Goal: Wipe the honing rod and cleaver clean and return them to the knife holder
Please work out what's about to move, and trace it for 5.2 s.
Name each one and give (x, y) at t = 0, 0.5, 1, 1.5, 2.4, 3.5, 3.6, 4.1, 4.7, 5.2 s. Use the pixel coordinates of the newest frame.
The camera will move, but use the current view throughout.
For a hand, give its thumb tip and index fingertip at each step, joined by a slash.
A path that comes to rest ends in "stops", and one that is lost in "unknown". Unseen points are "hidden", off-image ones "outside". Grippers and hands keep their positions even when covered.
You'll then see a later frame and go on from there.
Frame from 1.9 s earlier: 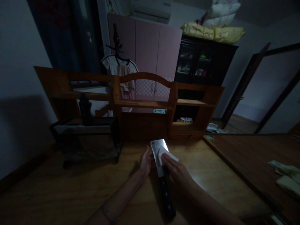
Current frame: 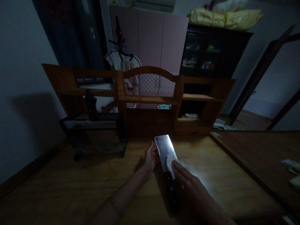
white paper wipe: (172, 168) (165, 170) (165, 163) (180, 156) (159, 156) (168, 136) (159, 142) (163, 133) (163, 133) (169, 133)
right hand: (185, 180)/(172, 167) (180, 183)/(165, 169) (184, 179)/(169, 167) (190, 166)/(178, 153) (166, 165)/(156, 156) (176, 145)/(168, 137) (167, 150)/(159, 142) (169, 142)/(162, 133) (167, 143)/(159, 135) (174, 139)/(167, 133)

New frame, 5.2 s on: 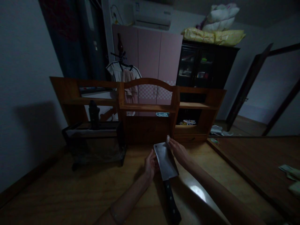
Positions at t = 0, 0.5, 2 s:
white paper wipe: (168, 140) (174, 150) (165, 170)
right hand: (173, 147)/(166, 140) (179, 159)/(171, 151) (177, 185)/(164, 172)

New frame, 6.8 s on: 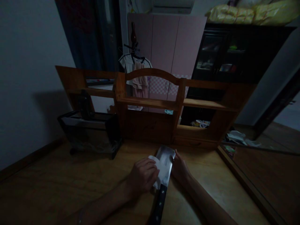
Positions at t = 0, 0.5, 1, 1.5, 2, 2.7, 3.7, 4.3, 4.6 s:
white paper wipe: (155, 170) (169, 156) (166, 157) (160, 154) (169, 164) (158, 158) (167, 168) (160, 169) (154, 167)
left hand: (157, 172)/(160, 172) (173, 172)/(178, 159) (170, 172)/(174, 160) (163, 167)/(167, 157) (171, 180)/(177, 169) (160, 175)/(166, 164) (170, 183)/(179, 175) (160, 182)/(168, 173) (154, 179)/(161, 171)
right hand: (173, 150)/(167, 154) (181, 150)/(168, 149) (181, 149)/(170, 151) (182, 148)/(168, 148) (181, 149)/(171, 154) (179, 149)/(170, 150) (178, 150)/(169, 154) stops

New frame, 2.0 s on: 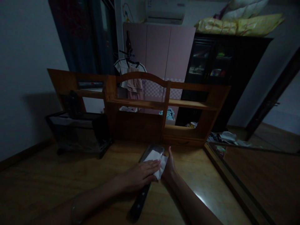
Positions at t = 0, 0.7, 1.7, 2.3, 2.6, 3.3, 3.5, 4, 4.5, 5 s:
white paper wipe: (157, 162) (147, 157) (155, 166) (148, 167) (142, 166) (142, 166) (139, 163) (154, 146) (150, 168) (158, 150)
left hand: (154, 175)/(161, 165) (145, 171)/(152, 161) (153, 178)/(163, 171) (143, 177)/(152, 169) (137, 175)/(146, 167) (134, 176)/(145, 168) (131, 172)/(141, 164) (156, 151)/(158, 145) (143, 182)/(153, 174) (157, 156)/(163, 152)
right hand: (167, 147)/(157, 152) (166, 147)/(157, 148) (164, 148)/(156, 152) (164, 147)/(157, 149) (163, 147)/(156, 149) (162, 147)/(156, 149) (162, 147)/(156, 148) stops

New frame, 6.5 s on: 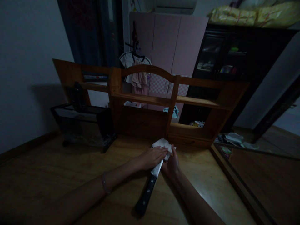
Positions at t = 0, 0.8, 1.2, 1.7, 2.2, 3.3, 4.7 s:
white paper wipe: (163, 148) (161, 152) (160, 146) (159, 146) (158, 147) (159, 155) (157, 155)
left hand: (165, 156)/(169, 152) (163, 155)/(164, 155) (161, 151)/(165, 147) (162, 152)/(164, 148) (161, 153)/(163, 149) (161, 163)/(165, 159) (157, 162)/(162, 158)

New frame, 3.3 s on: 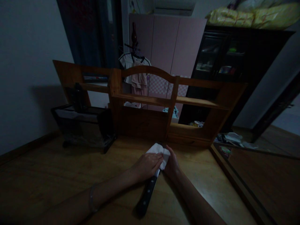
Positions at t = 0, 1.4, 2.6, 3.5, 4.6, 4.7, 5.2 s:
white paper wipe: (159, 155) (157, 155) (161, 156) (161, 156) (160, 157) (160, 158) (159, 163)
left hand: (162, 163)/(165, 159) (158, 162)/(163, 158) (162, 165)/(167, 162) (162, 165)/(167, 162) (161, 166)/(167, 163) (161, 167)/(167, 163) (157, 174)/(166, 169)

